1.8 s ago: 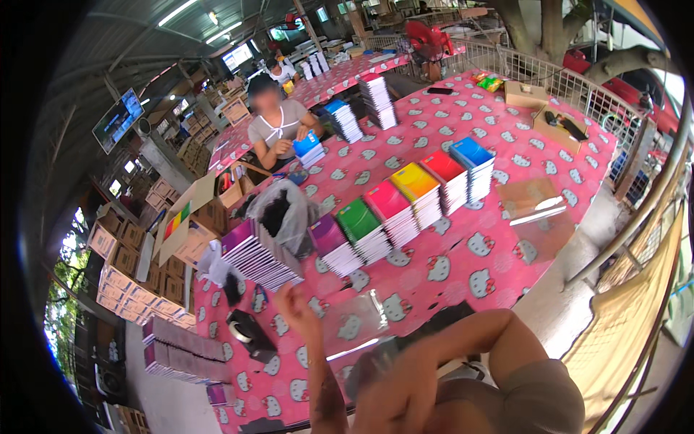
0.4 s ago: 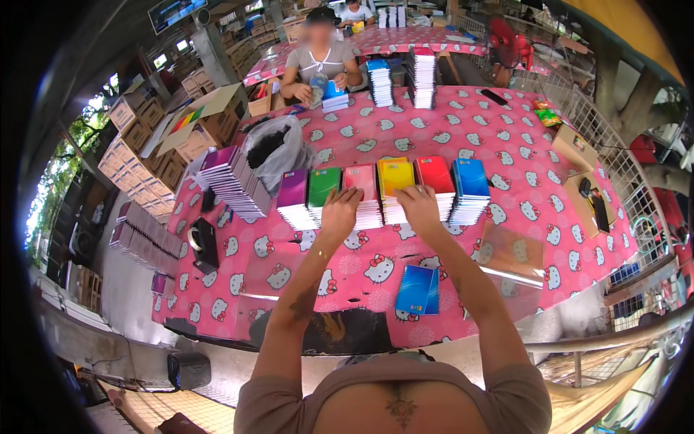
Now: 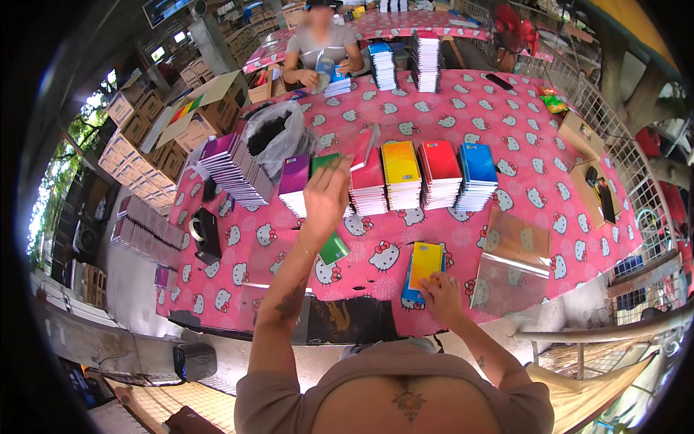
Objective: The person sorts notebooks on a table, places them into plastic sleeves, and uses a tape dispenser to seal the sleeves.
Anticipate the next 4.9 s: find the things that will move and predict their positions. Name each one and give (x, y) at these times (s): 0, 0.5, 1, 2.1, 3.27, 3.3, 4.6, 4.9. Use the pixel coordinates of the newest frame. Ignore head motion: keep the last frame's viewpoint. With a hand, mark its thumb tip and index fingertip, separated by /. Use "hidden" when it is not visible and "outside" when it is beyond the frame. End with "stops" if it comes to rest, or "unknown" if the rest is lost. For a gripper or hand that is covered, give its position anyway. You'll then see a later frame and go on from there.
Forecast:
yellow spiral notebook: (426, 264) (428, 270) (487, 246) (485, 257) (445, 278) (445, 278) hidden hidden
pink spiral notebook: (362, 146) (365, 146) (437, 267) (426, 274) hidden hidden hidden hidden
pink spiral notebook: hidden hidden hidden (379, 253) (430, 278) (424, 288) stops
green spiral notebook: (332, 248) (332, 248) (332, 248) (332, 248) (332, 248) (332, 248) (359, 251) (324, 276)
green spiral notebook: (323, 164) (323, 164) (323, 164) (323, 164) (323, 164) (323, 164) (324, 172) (317, 187)
left hand: (346, 180)/(352, 161) (346, 167)/(352, 153) (413, 290)/(426, 283) (416, 270)/(406, 260) (408, 257)/(414, 255) (417, 264)/(422, 262) (359, 260)/(352, 244) (321, 277)/(320, 266)
right hand: (425, 292)/(424, 280) (428, 293)/(430, 280) (487, 265)/(497, 249) (483, 274)/(492, 260) (446, 282)/(453, 267) (450, 280)/(455, 267) (328, 203)/(319, 182) (341, 189)/(335, 178)

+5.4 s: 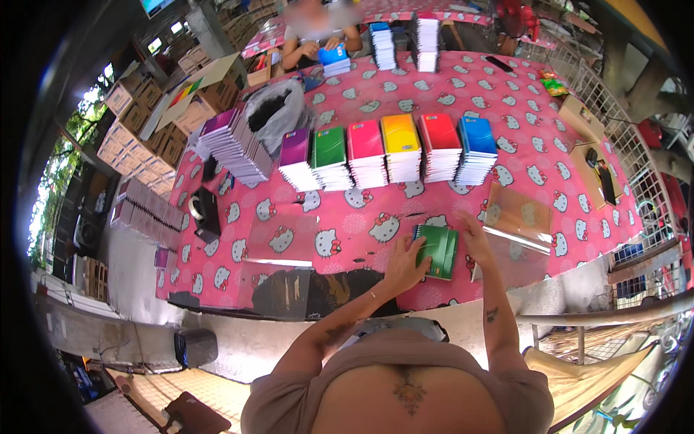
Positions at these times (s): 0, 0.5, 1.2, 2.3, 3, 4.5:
stack of spiral notebooks with blue cover: (434, 258) (434, 258) (434, 258) (439, 259) (307, 285) (302, 276)
yellow spiral notebook: (399, 133) (393, 133) (436, 246) stops
purple spiral notebook: (295, 146) (295, 146) (295, 146) (445, 252) (302, 282) hidden
left hand: (424, 253)/(421, 232) (381, 149)/(389, 139) (393, 229)/(387, 211) (443, 232)/(454, 214) (310, 297)/(311, 287) (305, 288)/(300, 255)
right hand: (460, 234)/(455, 217) (446, 164)/(442, 152) (458, 251)/(461, 242) (455, 241)/(456, 238) (327, 269)/(330, 258) (310, 290)/(321, 254)

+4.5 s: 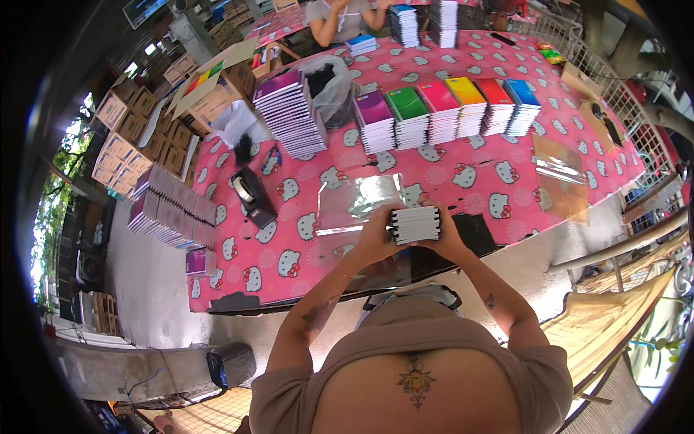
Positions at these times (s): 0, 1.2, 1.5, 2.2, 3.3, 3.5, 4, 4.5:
stack of spiral notebooks with blue cover: (415, 225) (452, 215) (452, 215) (452, 215) (448, 221) (458, 227) (457, 217) (459, 216)
yellow spiral notebook: (502, 191) (502, 191) (436, 212) (497, 175) (471, 181) stops
purple spiral notebook: hidden (428, 167) (465, 152) (443, 166) (457, 203) (474, 207) hidden hidden
purple spiral notebook: hidden (518, 169) (540, 173) (540, 173) hidden hidden hidden hidden
left hand: (409, 243)/(399, 208) (397, 186)/(396, 178) (426, 167)/(425, 156) (404, 182)/(403, 173) (427, 246)/(416, 215) (439, 255)/(444, 224) (449, 239)/(427, 206) (452, 238)/(431, 201)
right hand: (413, 244)/(425, 202) (508, 188)/(511, 180) (463, 213)/(467, 198) (514, 177)/(510, 175) (440, 213)/(433, 214) (452, 215)/(443, 219) (450, 235)/(459, 198) (453, 238)/(458, 202)

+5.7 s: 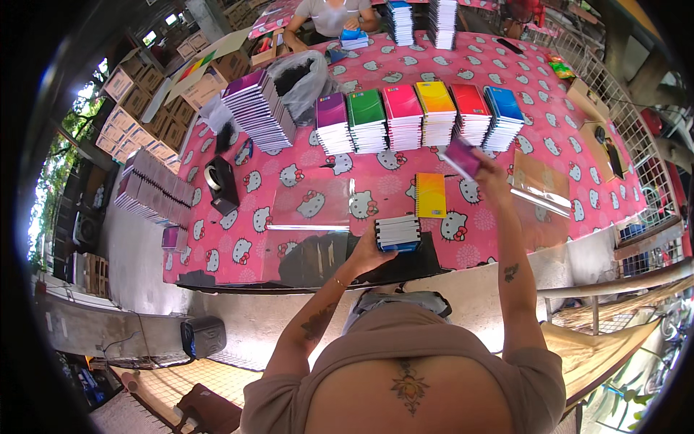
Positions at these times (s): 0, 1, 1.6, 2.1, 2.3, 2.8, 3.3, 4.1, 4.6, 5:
stack of spiral notebooks with blue cover: (398, 233) (398, 231) (401, 234) (399, 234) (401, 233) (413, 212) (398, 232) (394, 228) (266, 252) (239, 249)
purple spiral notebook: (462, 158) (398, 213) hidden hidden hidden hidden hidden hidden hidden hidden
clear plastic sleeve: (309, 221) (309, 221) (309, 221) (309, 221) (309, 221) (309, 221) (309, 221) (309, 221) (301, 201) (284, 215)
left hand: (396, 253)/(389, 226) (397, 254)/(380, 222) (395, 258)/(387, 220) (411, 220)/(412, 204) (405, 213)/(405, 195) (378, 212)/(378, 199) (396, 253)/(381, 215) (403, 252)/(387, 216) (256, 249)/(258, 247) (229, 245)/(237, 244)
right hand: (473, 170)/(469, 157) (421, 234)/(413, 204) (393, 256)/(413, 215) (395, 256)/(423, 228) (393, 256)/(410, 233) (431, 210)/(434, 200) (391, 252)/(411, 209) (389, 251)/(394, 215) (334, 180)/(333, 168) (319, 213)/(318, 199)

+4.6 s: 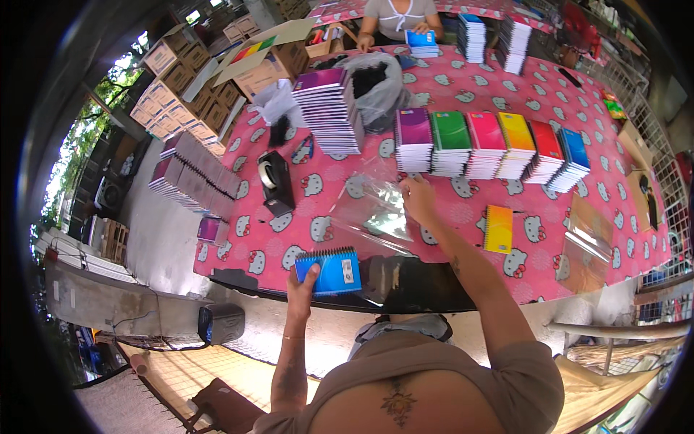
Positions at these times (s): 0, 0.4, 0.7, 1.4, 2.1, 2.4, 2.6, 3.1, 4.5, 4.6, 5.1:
stack of spiral notebooks with blue cover: (329, 272) (296, 265) (298, 248) (326, 234) (398, 237) stops
clear plastic sleeve: (374, 222) (351, 236) (347, 238) (363, 241) (389, 240) (389, 240) (389, 240) (382, 239) (393, 238) stops
left hand: (316, 266)/(315, 262) (284, 258)/(290, 256) (284, 240)/(292, 240) (312, 223)/(322, 221) (393, 229)/(372, 237) (364, 228)/(367, 239) (356, 261)/(356, 260) (357, 219)/(358, 214) (386, 241)/(391, 236) (391, 246)/(398, 235) (387, 249)/(389, 237)
right hand: (400, 199)/(399, 186) (382, 232)/(382, 217) (382, 243)/(382, 237) (397, 281)/(399, 254) (425, 258)/(435, 235) (421, 242)/(421, 237) (428, 272)/(429, 262) (378, 277)/(384, 256) (390, 258)/(394, 238) (426, 233)/(430, 218) (409, 260)/(407, 241)

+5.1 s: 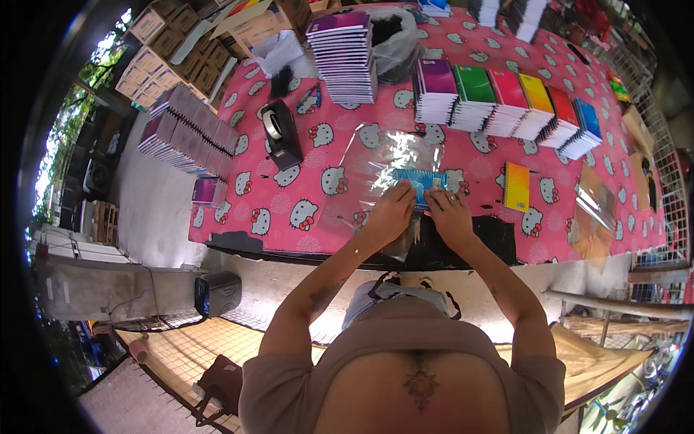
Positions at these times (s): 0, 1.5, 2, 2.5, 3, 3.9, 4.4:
clear plastic sleeve: (418, 187) (418, 187) (410, 176) (411, 184) (402, 186) (411, 187) (412, 181)
left hand: (408, 202)/(411, 190) (411, 198)/(390, 204) (388, 199)/(388, 188) (276, 158)/(274, 155) (277, 167)/(277, 165) (406, 176)/(417, 168) (403, 180)/(405, 167)
right hand: (430, 215)/(430, 195) (419, 219)/(423, 193) (440, 141)/(428, 164) (424, 203)/(423, 188) (402, 204)/(404, 181) (425, 216)/(419, 191) (415, 173)/(406, 160)

